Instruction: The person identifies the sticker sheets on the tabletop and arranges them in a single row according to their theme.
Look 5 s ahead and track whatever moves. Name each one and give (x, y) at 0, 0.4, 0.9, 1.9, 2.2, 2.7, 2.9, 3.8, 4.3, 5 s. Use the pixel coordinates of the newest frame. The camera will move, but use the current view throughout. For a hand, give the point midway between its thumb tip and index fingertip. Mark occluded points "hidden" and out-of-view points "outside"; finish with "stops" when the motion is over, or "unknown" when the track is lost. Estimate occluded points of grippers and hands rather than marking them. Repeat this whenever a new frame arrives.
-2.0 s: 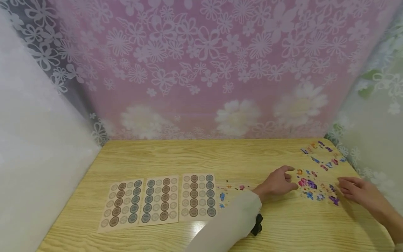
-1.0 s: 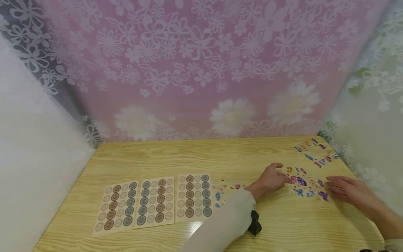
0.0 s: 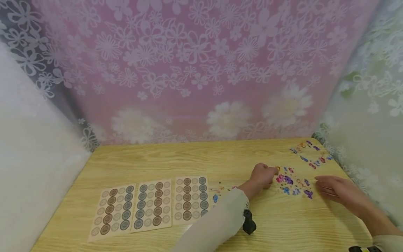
clear sticker sheet densely covered with colorful ponies: (293, 182) (294, 182) (296, 182) (300, 183) (300, 184) (297, 185) (298, 185) (280, 194) (274, 198) (270, 198)
left hand: (277, 171) (283, 172) (282, 171) (295, 180) (295, 181) (288, 180) (286, 181) (269, 189) (263, 192) (259, 192)
right hand: (320, 178) (316, 178) (314, 177) (309, 178) (307, 178) (311, 178) (311, 180) (292, 188) (284, 193) (279, 194)

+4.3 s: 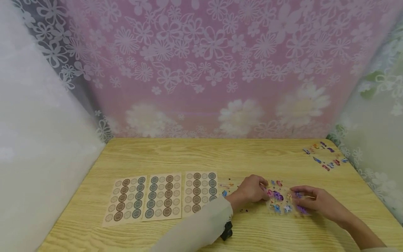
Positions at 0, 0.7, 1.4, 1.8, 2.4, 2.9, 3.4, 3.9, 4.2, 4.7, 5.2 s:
left hand: (273, 191) (269, 190) (268, 192) (268, 193) (268, 193) (268, 193) (265, 196) (263, 197) (264, 197) (270, 179) (282, 170)
right hand: (296, 193) (290, 194) (289, 194) (289, 195) (289, 195) (290, 196) (290, 196) (292, 195) (292, 195) (294, 191) (310, 176)

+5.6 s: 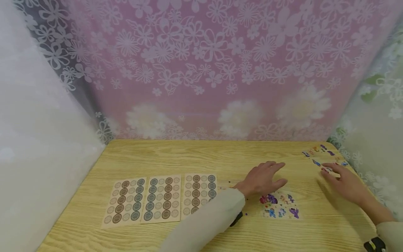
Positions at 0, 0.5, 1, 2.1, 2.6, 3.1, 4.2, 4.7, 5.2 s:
clear pony sticker sheet with an empty center: (324, 158) (324, 158) (323, 157) (321, 165) (319, 180) (317, 189) stops
left hand: (289, 172) (296, 172) (299, 175) (295, 179) (294, 183) (294, 186) (313, 186) (311, 181) (306, 188)
right hand: (323, 168) (333, 159) (331, 155) (328, 168) (326, 185) (323, 196) (344, 187) (341, 184) (339, 196)

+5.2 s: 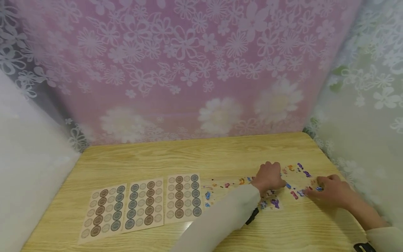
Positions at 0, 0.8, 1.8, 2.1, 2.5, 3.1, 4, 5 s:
left hand: (285, 179) (284, 179) (287, 182) (288, 182) (291, 183) (292, 185) (293, 174) (284, 165)
right hand: (315, 184) (316, 188) (310, 195) (308, 195) (309, 194) (311, 189) (313, 179) (315, 173)

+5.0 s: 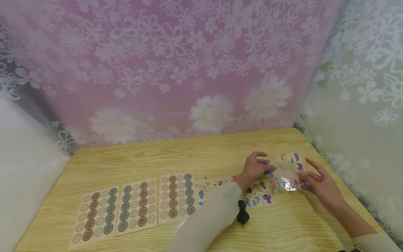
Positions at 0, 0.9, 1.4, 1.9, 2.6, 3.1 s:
clear pony sticker sheet with an empty center: (286, 172) (284, 178) (284, 182) (284, 184) stops
left hand: (275, 161) (279, 170) (277, 176) (277, 180) (276, 183) (275, 184)
right hand: (305, 167) (299, 170) (297, 173) (295, 177) (293, 180) (294, 181)

